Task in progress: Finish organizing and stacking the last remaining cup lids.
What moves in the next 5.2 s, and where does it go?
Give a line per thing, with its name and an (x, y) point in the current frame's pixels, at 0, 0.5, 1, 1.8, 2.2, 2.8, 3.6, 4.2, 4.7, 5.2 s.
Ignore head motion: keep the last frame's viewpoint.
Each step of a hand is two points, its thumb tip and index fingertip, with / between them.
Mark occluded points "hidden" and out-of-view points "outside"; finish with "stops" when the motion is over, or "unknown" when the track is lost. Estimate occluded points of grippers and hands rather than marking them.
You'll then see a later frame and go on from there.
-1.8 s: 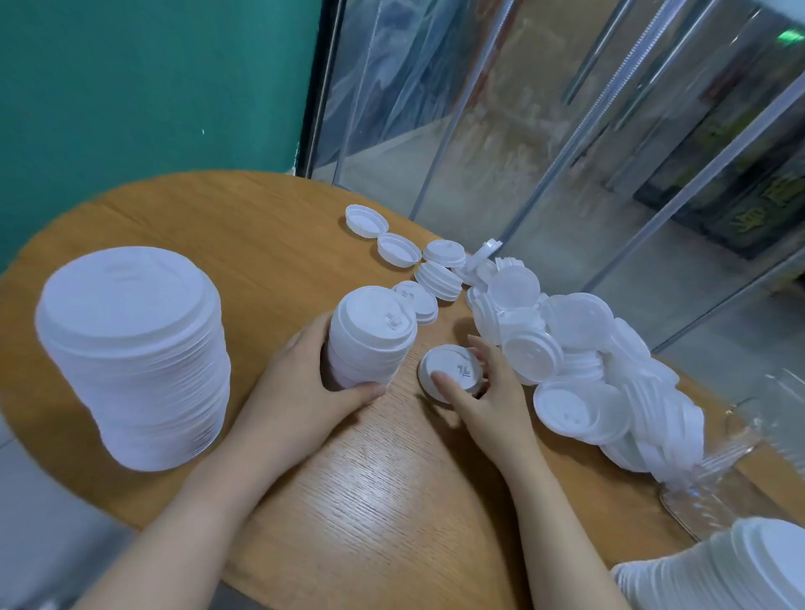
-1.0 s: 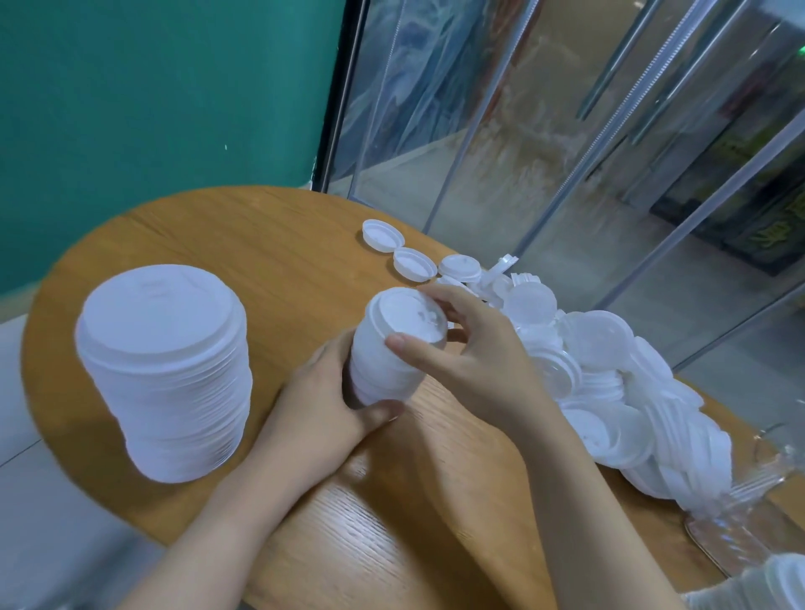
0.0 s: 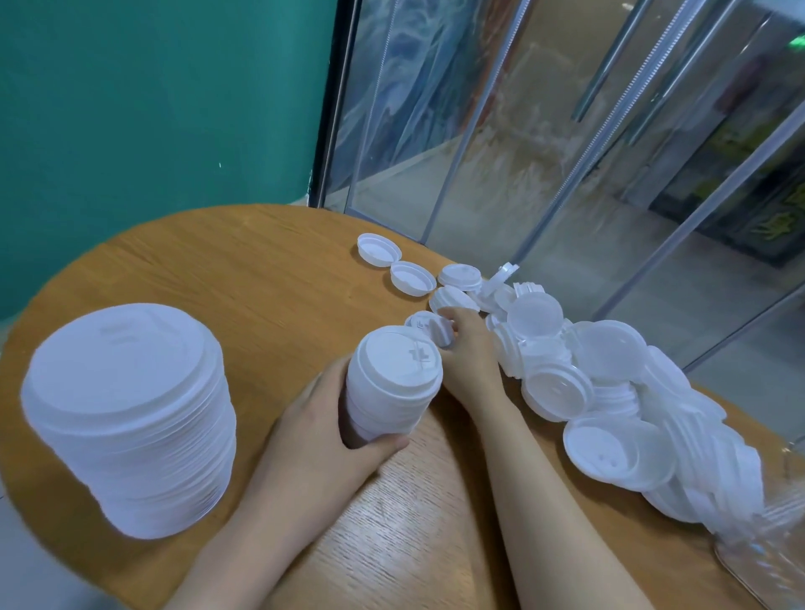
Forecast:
white plastic cup lid: (429, 328) (437, 314) (419, 326) (402, 359) (402, 359) (402, 359) (402, 359) (402, 359) (402, 359) hidden
white plastic cup lid: (413, 278) (413, 278) (413, 278) (413, 278) (412, 275) (448, 293) (450, 359) (443, 357) (449, 313) (424, 355)
left hand: (406, 445)/(382, 365) (408, 450)/(386, 370) (407, 442)/(385, 378) (410, 446)/(389, 368) (411, 442)/(384, 355) (409, 442)/(385, 365) (421, 455)/(394, 377) (414, 461)/(387, 381) (418, 460)/(395, 387) (414, 455)/(391, 378)
right hand: (413, 336)/(437, 312) (425, 316)/(446, 300) (418, 357)/(414, 287) (433, 344)/(427, 297) (412, 287)/(411, 274) (457, 297)/(453, 300) (472, 347)/(457, 334) (425, 369)/(446, 337) (438, 336)/(453, 288) (416, 390)/(419, 328)

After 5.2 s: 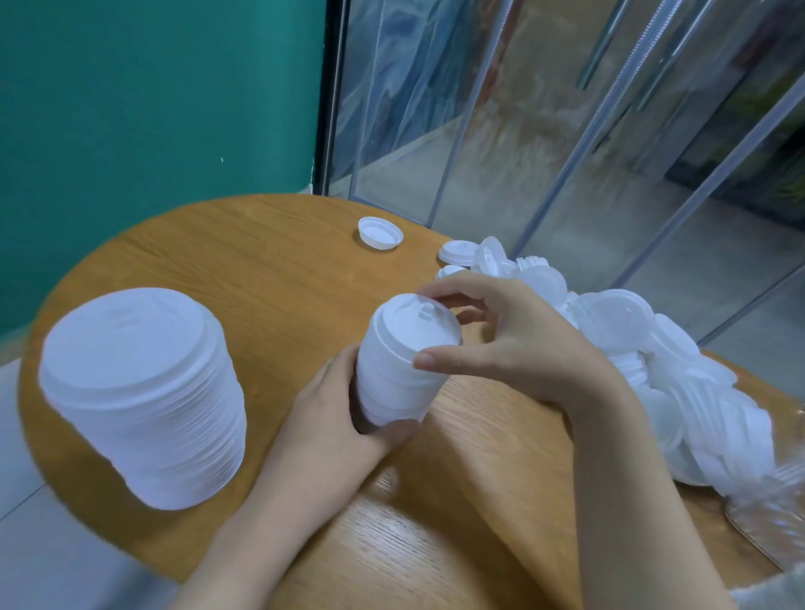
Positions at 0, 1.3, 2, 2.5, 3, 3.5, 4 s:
white plastic cup lid: (419, 327) (401, 332) (401, 332) (401, 332) hidden hidden hidden
nested white cup lids: hidden (455, 282) (453, 293) (429, 260) (403, 330) stops
white plastic cup lid: (456, 293) (456, 293) (449, 304) (414, 284) (414, 284) (414, 284) (439, 292)
left hand: (418, 426)/(392, 353) (439, 430)/(393, 323) (435, 421)/(398, 331) (433, 412)/(394, 325) (428, 405)/(389, 320) stops
right hand: (414, 361)/(415, 302) (448, 288)/(456, 261) (442, 297)/(456, 266) (433, 278)/(429, 232) (399, 353)/(388, 296) (437, 300)/(437, 267) (449, 313)/(453, 280)

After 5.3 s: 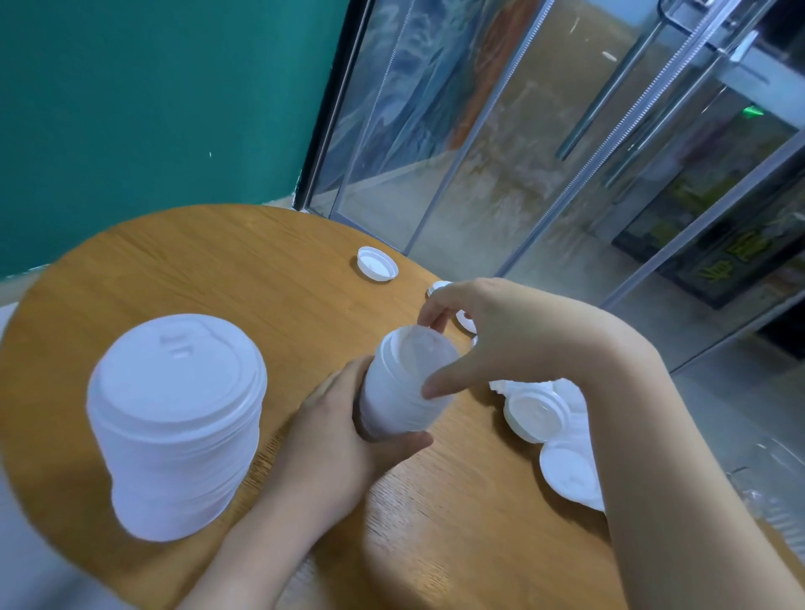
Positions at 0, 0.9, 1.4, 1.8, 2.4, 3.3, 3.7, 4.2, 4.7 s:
white plastic cup lid: (376, 263) (376, 263) (380, 262) (392, 274) (454, 413) (452, 404) (467, 375) (431, 396) (459, 415)
left hand: (430, 444)/(403, 365) (422, 435)/(382, 350) (423, 443)/(380, 358) (422, 441)/(381, 362) (420, 453)/(385, 386) (423, 462)/(384, 393) (425, 463)/(395, 396) (432, 482)/(396, 408) (454, 507)/(423, 424)
right hand: (418, 388)/(415, 332) (420, 280)/(425, 268) (385, 284)/(382, 277) (403, 284)/(403, 288) (457, 417)/(474, 395) (430, 424)/(459, 386) (449, 417)/(477, 344) (416, 438)/(442, 368) (421, 477)/(469, 386)

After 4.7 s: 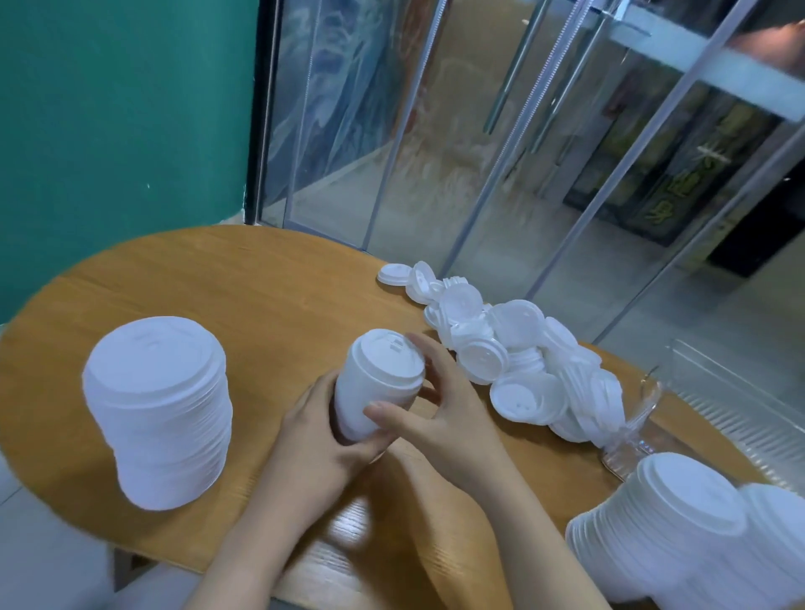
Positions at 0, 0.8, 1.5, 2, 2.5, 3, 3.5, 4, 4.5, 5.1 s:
white plastic cup lid: (389, 357) (427, 363) (427, 363) (427, 363) hidden hidden hidden hidden hidden hidden
nested white cup lids: (482, 358) (495, 348) (448, 412) (471, 382) (444, 343) (421, 370) stops
white plastic cup lid: hidden hidden hidden hidden hidden hidden hidden (509, 401) (495, 391) (469, 415)
white plastic cup lid: hidden hidden hidden hidden hidden hidden hidden (509, 399) (491, 392) (464, 419)
white plastic cup lid: (516, 400) (516, 400) (516, 400) (516, 400) (516, 400) (516, 400) (514, 398) (512, 397) (494, 394) (467, 429)
left hand: (401, 431)/(371, 376) (434, 430)/(403, 374) (418, 447)/(394, 399) (439, 447)/(387, 351) (436, 419)/(395, 347) (436, 420)/(395, 353) (433, 431)/(399, 361) (435, 453)/(397, 382) (436, 450)/(401, 384) (436, 445)/(401, 382)
right hand: (365, 409)/(400, 337) (501, 354)/(505, 343) (443, 419)/(470, 382) (456, 396)/(486, 373) (436, 367)/(451, 338) (414, 398)/(426, 363) (448, 385)/(465, 342) (482, 415)/(515, 392) (487, 395)/(487, 387) (440, 435)/(472, 378)

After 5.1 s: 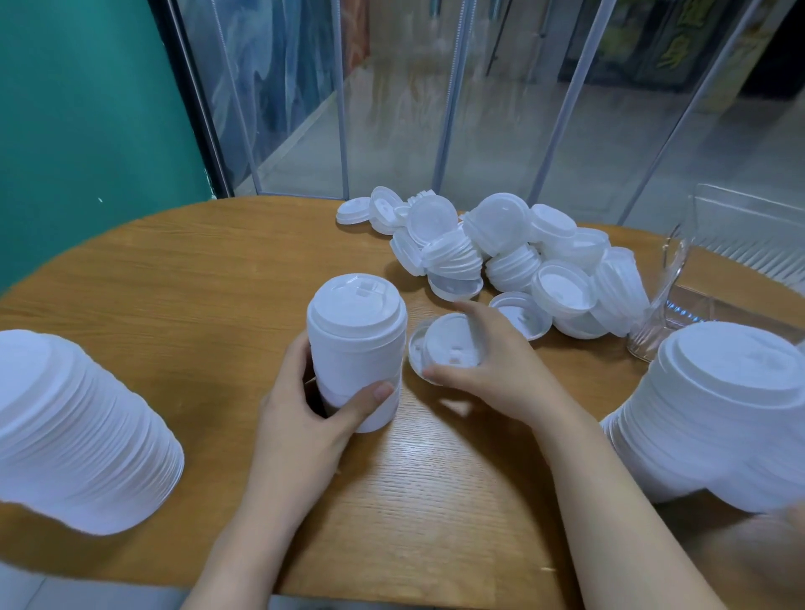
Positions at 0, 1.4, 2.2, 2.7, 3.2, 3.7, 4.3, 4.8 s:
white plastic cup lid: (455, 342) (387, 285) (382, 319) (386, 321) (376, 320) (376, 320) hidden hidden
white plastic cup lid: (449, 348) hidden hidden hidden (459, 348) (468, 315) (385, 306) (378, 322)
left hand: (399, 390)/(349, 329) (409, 403)/(367, 333) (411, 398)/(367, 330) (416, 399)/(374, 331) (408, 410)/(366, 346) (413, 413)/(361, 347) (408, 412)/(366, 348) (410, 411)/(370, 345)
right hand: (422, 373)/(451, 300) (356, 323)/(377, 251) (361, 364)/(372, 286) (357, 353)/(381, 272) (469, 351)/(462, 315) (447, 324)/(469, 291) (362, 340)/(385, 268) (351, 360)/(376, 285)

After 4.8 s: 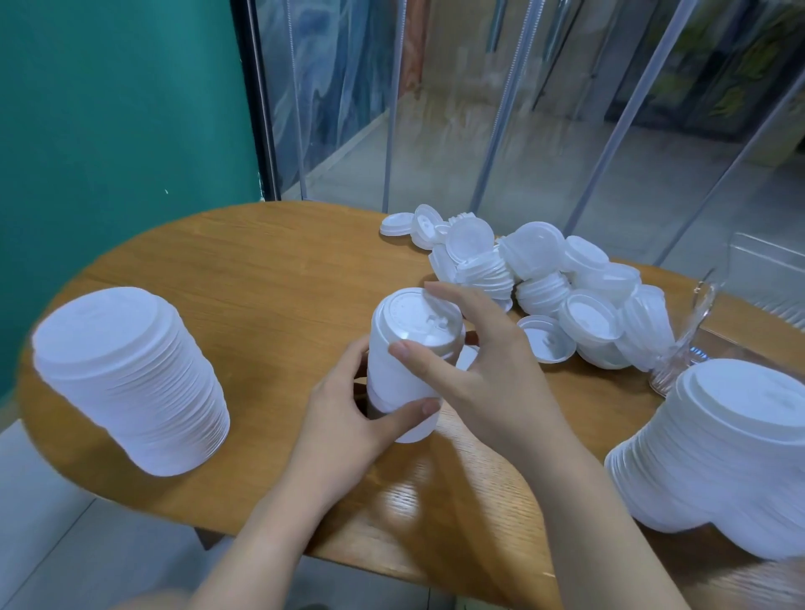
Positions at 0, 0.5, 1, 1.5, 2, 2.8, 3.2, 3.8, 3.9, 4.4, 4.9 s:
white plastic cup lid: (419, 321) (389, 313) (389, 313) (389, 313) (389, 313) hidden hidden hidden hidden hidden hidden
white plastic cup lid: (467, 356) (467, 356) (473, 341) (475, 352) (476, 317) (401, 309) (405, 310) (412, 310) stops
white plastic cup lid: (546, 338) (546, 338) (546, 338) (546, 338) (546, 338) (546, 338) (546, 338) (542, 335) (544, 337) (502, 353) (513, 353)
left hand: (437, 404)/(407, 341) (416, 407)/(383, 347) (408, 407)/(379, 345) (410, 403)/(377, 348) (411, 403)/(377, 343) (419, 400)/(389, 343) (421, 400)/(391, 341) (423, 406)/(392, 341) (424, 407)/(394, 345) (427, 410)/(398, 349) (425, 407)/(398, 351)
right hand: (394, 348)/(421, 288) (461, 367)/(456, 323) (468, 356)/(460, 330) (452, 371)/(485, 322) (456, 329)/(485, 305) (380, 333)/(412, 278) (387, 348)/(423, 279) (496, 366)/(513, 359) (494, 371)/(512, 354) (492, 384)/(496, 350) (511, 372)/(503, 344)

